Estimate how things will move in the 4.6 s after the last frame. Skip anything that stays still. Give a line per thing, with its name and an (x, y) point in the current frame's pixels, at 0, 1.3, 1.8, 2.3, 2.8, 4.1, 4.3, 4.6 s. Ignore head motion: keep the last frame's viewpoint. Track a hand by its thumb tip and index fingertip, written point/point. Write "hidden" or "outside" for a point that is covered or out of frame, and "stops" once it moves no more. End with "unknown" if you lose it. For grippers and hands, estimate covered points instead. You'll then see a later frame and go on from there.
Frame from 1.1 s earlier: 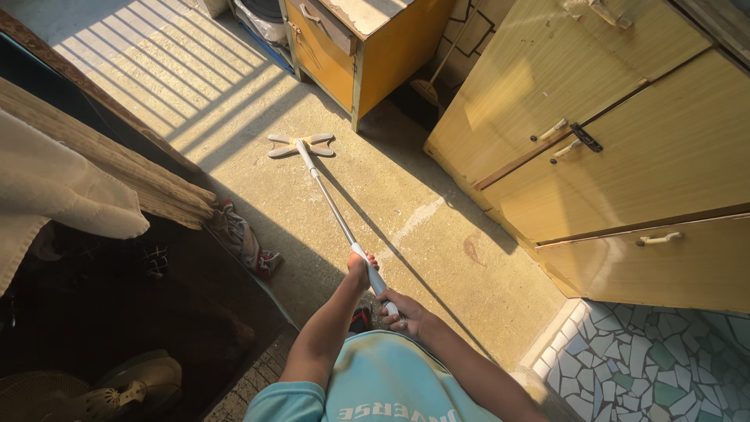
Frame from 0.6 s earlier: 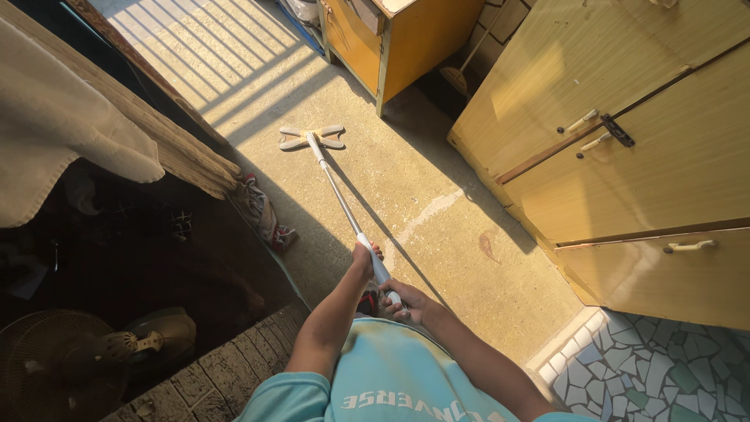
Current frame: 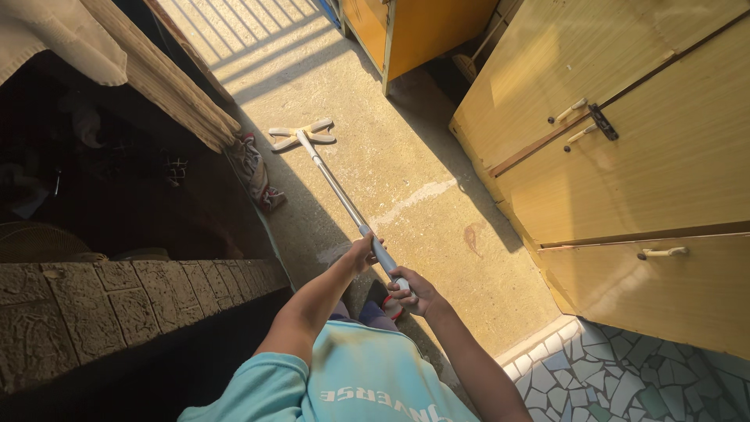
mop with X-shaped head and grey handle: (345, 199) (313, 182) (318, 181) (325, 176) (377, 204) (308, 157) (283, 143) (272, 139)
left hand: (371, 228)/(379, 235) (364, 246)/(368, 233) (362, 247)/(364, 241) (375, 233)/(368, 228) (432, 245)/(434, 238) (345, 202)/(344, 198) (317, 189)/(315, 185) (310, 180)/(305, 179)
right hand: (393, 271)/(389, 275) (367, 251)/(369, 259) (366, 256)/(368, 266) (368, 266)/(375, 242) (461, 251)/(451, 262) (362, 219)/(356, 234) (307, 213)/(308, 222) (287, 218)/(293, 224)

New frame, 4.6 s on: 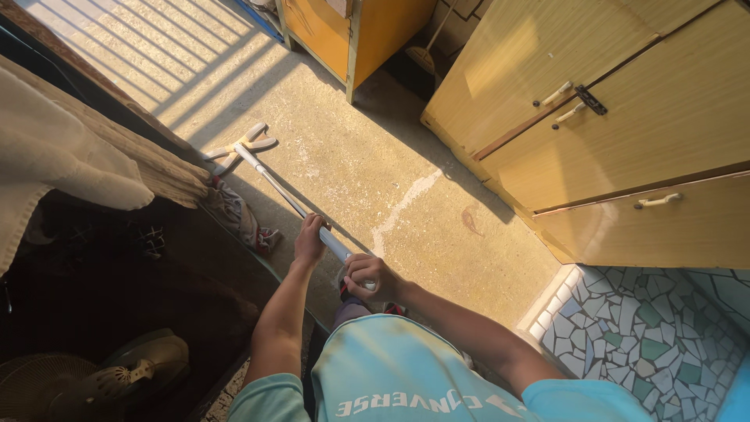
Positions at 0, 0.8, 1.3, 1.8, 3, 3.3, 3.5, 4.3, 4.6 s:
mop with X-shaped head and grey handle: (291, 200) (356, 225) (422, 226) (415, 219) (478, 170) (471, 164) (471, 159) (469, 151) (469, 151)
left hand: (331, 225)/(325, 226) (396, 243)/(400, 236) (493, 235)/(494, 228) (490, 228)/(488, 218) (510, 177)/(498, 162) (503, 175)/(490, 162) (503, 172)/(490, 160) (539, 167)/(523, 149) (560, 176)/(533, 147)
right hand: (346, 283)/(353, 287) (468, 278)/(471, 290) (580, 251)/(591, 241) (517, 222)/(521, 217) (566, 134)/(564, 121) (552, 126)/(553, 105) (547, 122)/(548, 102) (541, 135)/(551, 112) (583, 189)/(562, 155)

